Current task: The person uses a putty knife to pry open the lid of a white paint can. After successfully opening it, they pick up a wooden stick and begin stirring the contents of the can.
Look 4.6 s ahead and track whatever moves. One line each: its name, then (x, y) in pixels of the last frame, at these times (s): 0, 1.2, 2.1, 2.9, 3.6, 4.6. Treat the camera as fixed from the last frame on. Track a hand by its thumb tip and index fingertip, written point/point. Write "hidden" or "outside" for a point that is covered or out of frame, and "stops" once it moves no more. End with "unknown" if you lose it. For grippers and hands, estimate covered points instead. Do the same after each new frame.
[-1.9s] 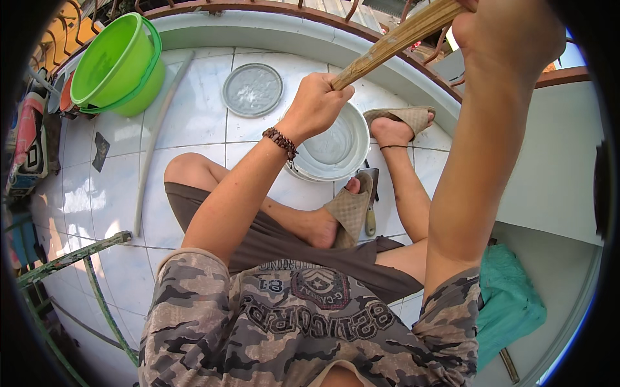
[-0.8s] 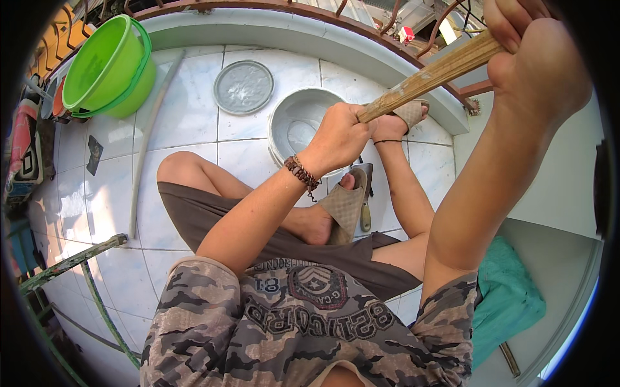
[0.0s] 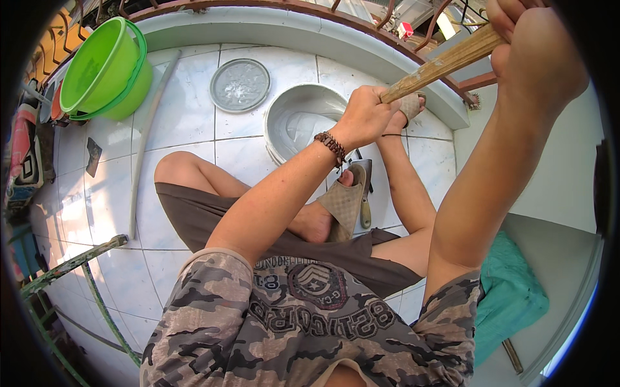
long wooden stick: (417, 81) (415, 104) (398, 95) (393, 96) (414, 93) (418, 99)
left hand: (394, 98)/(379, 113) (397, 119)/(381, 134) (368, 109)/(357, 119) (362, 118)/(357, 129) (391, 102)/(388, 109) (394, 110)/(388, 115)

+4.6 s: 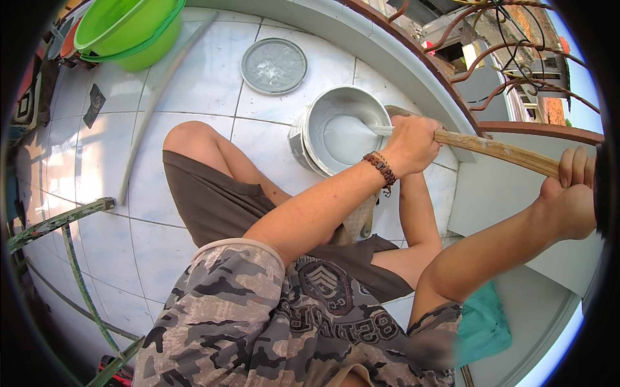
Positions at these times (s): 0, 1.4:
long wooden stick: (467, 142) (468, 166)
left hand: (432, 139)/(425, 142) (427, 159)/(426, 159)

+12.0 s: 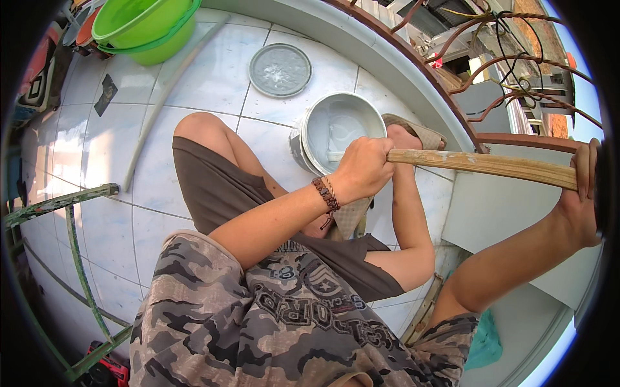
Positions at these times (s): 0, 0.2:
long wooden stick: (441, 159) (438, 139)

